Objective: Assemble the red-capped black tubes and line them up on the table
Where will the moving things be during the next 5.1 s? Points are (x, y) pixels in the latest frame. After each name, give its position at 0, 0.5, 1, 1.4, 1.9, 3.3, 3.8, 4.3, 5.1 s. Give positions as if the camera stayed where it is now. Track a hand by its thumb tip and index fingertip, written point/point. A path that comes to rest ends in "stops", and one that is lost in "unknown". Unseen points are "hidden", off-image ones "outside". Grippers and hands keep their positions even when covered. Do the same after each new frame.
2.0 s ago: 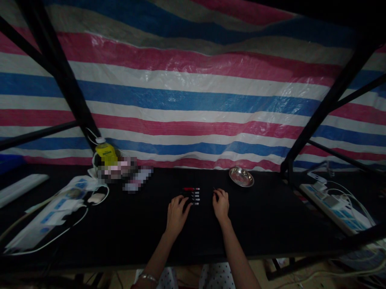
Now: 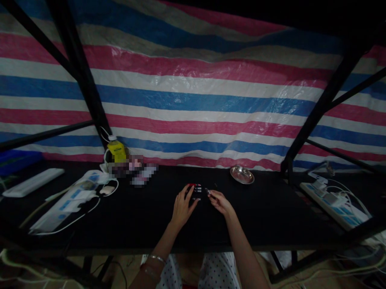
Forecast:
black pen: (207, 191) (199, 197) (190, 195) (191, 196) (191, 197) (192, 194) stops
black pen: (195, 191) (195, 191) (195, 191) (195, 191) (195, 191) (195, 191) (194, 190) (197, 188) (210, 184)
black pen cap: hidden hidden (217, 186) (224, 185) (222, 187) hidden (229, 194) stops
left hand: (196, 200)/(193, 187) (195, 199)/(197, 190) (188, 193)/(189, 190) (189, 194)/(189, 191) (191, 195)/(188, 192) (183, 189)/(185, 192) (181, 192)/(182, 189) (183, 193)/(183, 190) (185, 191)/(181, 182)
right hand: (211, 192)/(209, 193) (206, 197)/(204, 197) (220, 185)/(220, 183) (226, 187)/(223, 184) (224, 189)/(222, 186) (217, 190)/(214, 185) (203, 193)/(198, 189) (204, 189)/(202, 189) (211, 185)/(208, 184)

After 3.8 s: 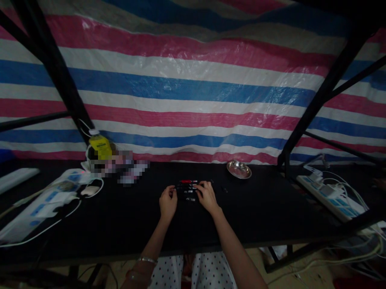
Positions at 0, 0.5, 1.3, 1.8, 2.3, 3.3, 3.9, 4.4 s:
black pen: (189, 187) (192, 185) (204, 180) (191, 188) (188, 190) (188, 181) (186, 182) (187, 187)
left hand: (174, 189)/(175, 186) (176, 191)/(177, 187) (178, 189)/(174, 180) (185, 195)/(178, 181) (183, 193)/(182, 190) (186, 183)/(187, 180) (181, 184)/(182, 182) (181, 187)/(184, 184)
right hand: (198, 190)/(193, 185) (199, 186)/(197, 185) (206, 182)/(203, 181) (198, 189)/(196, 189) (198, 189)/(194, 188) (208, 183)/(207, 180) (212, 186)/(208, 181) (205, 192)/(200, 183)

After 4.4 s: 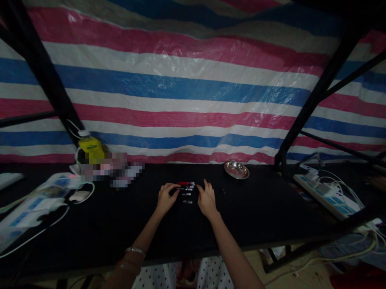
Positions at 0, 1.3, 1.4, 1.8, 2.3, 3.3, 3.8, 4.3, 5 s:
black pen: (186, 187) (186, 187) (186, 187) (186, 187) (186, 187) (186, 188) (201, 181) (197, 183) (183, 187)
left hand: (178, 190)/(180, 187) (170, 188)/(172, 184) (171, 188)/(173, 184) (173, 189)/(175, 184) (173, 189)/(175, 183) (172, 187)/(173, 183) (174, 186)/(172, 183) (175, 183)/(174, 183) (180, 187)/(179, 186)
right hand: (202, 195)/(197, 185) (196, 196)/(193, 193) (194, 200)/(192, 194) (186, 205)/(191, 194) (194, 192)/(193, 191) (196, 188)/(194, 188) (201, 183)/(201, 181) (198, 185)/(198, 183) (192, 189)/(191, 187)

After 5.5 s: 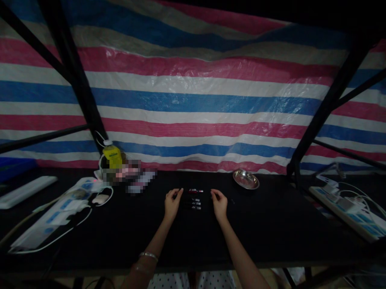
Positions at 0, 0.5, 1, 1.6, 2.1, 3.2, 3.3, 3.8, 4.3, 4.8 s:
red pen: (195, 190) (195, 190) (195, 190) (195, 190) (195, 190) (205, 181) (201, 184) (191, 191) stops
left hand: (182, 189)/(182, 192) (184, 191)/(184, 193) (186, 192)/(184, 194) (184, 195)/(184, 193) (183, 195)/(183, 193) (183, 190)/(182, 188) (182, 189)/(181, 187) (185, 191)/(184, 187) (190, 197)/(193, 191) (188, 195)/(188, 189)
right hand: (211, 192)/(211, 190) (217, 193)/(215, 190) (218, 192)/(218, 191) (219, 197)/(217, 192) (211, 195)/(207, 188) (207, 182)/(204, 184) (204, 184)/(202, 186) (197, 191)/(193, 192) (199, 194)/(197, 192) (205, 190)/(205, 186)

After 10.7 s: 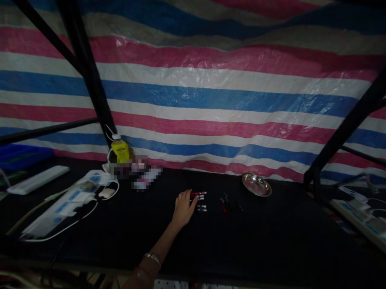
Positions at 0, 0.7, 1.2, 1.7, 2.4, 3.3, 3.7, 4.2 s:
left hand: (196, 197)/(193, 190) (197, 196)/(193, 188) (206, 209)/(205, 196) (217, 206)/(227, 200) (218, 204)/(224, 202) stops

